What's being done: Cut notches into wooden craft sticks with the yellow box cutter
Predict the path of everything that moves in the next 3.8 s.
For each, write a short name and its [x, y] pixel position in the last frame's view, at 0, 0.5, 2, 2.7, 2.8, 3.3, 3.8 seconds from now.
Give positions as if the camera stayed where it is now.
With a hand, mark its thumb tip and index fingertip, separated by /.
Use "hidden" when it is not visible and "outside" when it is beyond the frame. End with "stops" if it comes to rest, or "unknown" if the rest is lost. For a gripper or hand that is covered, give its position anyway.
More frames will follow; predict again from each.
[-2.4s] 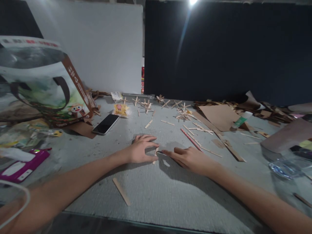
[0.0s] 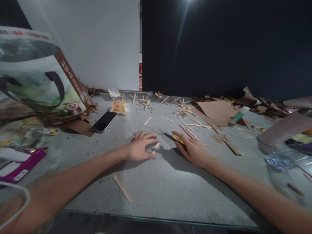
yellow box cutter: [176, 139] [176, 141] [171, 148] [170, 149] [170, 149] [164, 149] [169, 149]
wooden craft stick: [156, 149] [152, 153] [152, 135] [154, 135] [155, 135] [153, 135] [151, 133]
left hand: [156, 159]/[161, 144] [152, 162]/[159, 148] [155, 143]/[151, 128] [155, 142]/[154, 129] [155, 142]/[155, 130] [154, 141]/[152, 131] [156, 140]/[152, 129]
right hand: [176, 143]/[171, 133] [175, 144]/[170, 136] [172, 153]/[163, 142] [172, 153]/[162, 140] [171, 154]/[161, 140] [168, 158]/[159, 142] [169, 154]/[161, 141]

